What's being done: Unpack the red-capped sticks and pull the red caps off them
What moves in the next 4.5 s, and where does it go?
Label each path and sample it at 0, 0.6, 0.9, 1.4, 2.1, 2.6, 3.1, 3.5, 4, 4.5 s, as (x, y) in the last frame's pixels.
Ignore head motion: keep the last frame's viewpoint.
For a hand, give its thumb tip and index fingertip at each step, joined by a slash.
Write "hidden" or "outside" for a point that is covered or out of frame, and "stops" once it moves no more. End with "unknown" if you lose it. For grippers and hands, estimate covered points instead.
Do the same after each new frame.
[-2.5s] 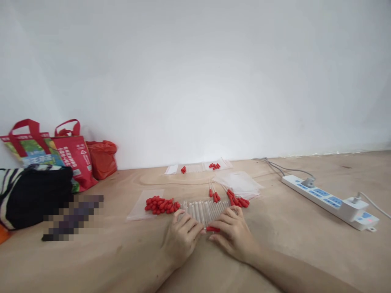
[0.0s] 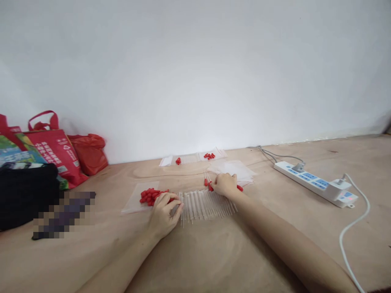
red cap: (213, 185) (215, 200) (208, 213) (208, 221) (231, 182) (234, 183) hidden hidden hidden hidden
red cap: (210, 187) (210, 187) (210, 187) (210, 187) (210, 187) (210, 187) (210, 187) (212, 185) (226, 181) (220, 207)
clear stick: hidden (199, 200) (197, 215) (199, 221) (184, 201) (209, 197) (211, 209) hidden hidden hidden
clear stick: hidden (209, 178) (209, 178) (209, 178) (209, 178) (209, 178) (209, 178) (209, 176) (217, 175) (200, 211)
left hand: (181, 203)/(182, 205) (187, 207)/(189, 193) (197, 214)/(199, 213) (196, 219)/(196, 222) (181, 207)/(190, 197) (209, 203)/(211, 208) (203, 215)/(202, 206) (188, 210)/(189, 206) (212, 217)/(207, 209) (190, 218)/(185, 211)
right hand: (213, 183)/(217, 186) (220, 201)/(220, 202) (212, 215)/(212, 213) (213, 224)/(211, 224) (234, 185)/(227, 181) (235, 185)/(235, 186) (233, 182)/(233, 185) (210, 181)/(215, 183) (225, 182)/(230, 186) (221, 206)/(222, 208)

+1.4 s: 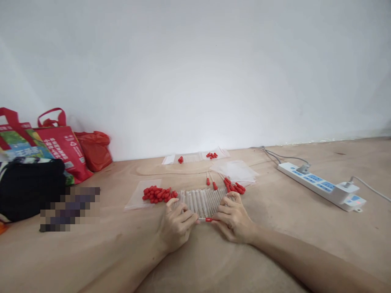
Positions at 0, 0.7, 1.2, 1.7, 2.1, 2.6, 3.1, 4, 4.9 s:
red cap: (209, 220) (233, 181) (237, 183) hidden hidden hidden hidden hidden hidden
red cap: (215, 186) (215, 186) (215, 186) (215, 186) (214, 184) (228, 181) (221, 206) (216, 222) (241, 179)
clear stick: (200, 220) (186, 200) (211, 196) (212, 208) hidden hidden hidden hidden hidden
clear stick: (211, 177) (211, 177) (211, 177) (211, 177) (210, 175) (219, 174) (202, 210) (200, 224) (190, 208)
left hand: (197, 217)/(197, 221) (183, 205)/(191, 196) (210, 202)/(212, 207) (204, 213)/(203, 205) (190, 208)/(190, 204) (213, 216)/(208, 208) (192, 216)/(186, 209) (189, 221)/(191, 225) (188, 205)/(190, 203)
right hand: (214, 223)/(212, 223) (236, 185)/(229, 181) (237, 184)/(237, 186) (235, 181)/(235, 185) (212, 181)/(217, 182) (227, 181)/(231, 186) (223, 205)/(224, 208) (228, 222)/(225, 224) (241, 181)/(242, 182)

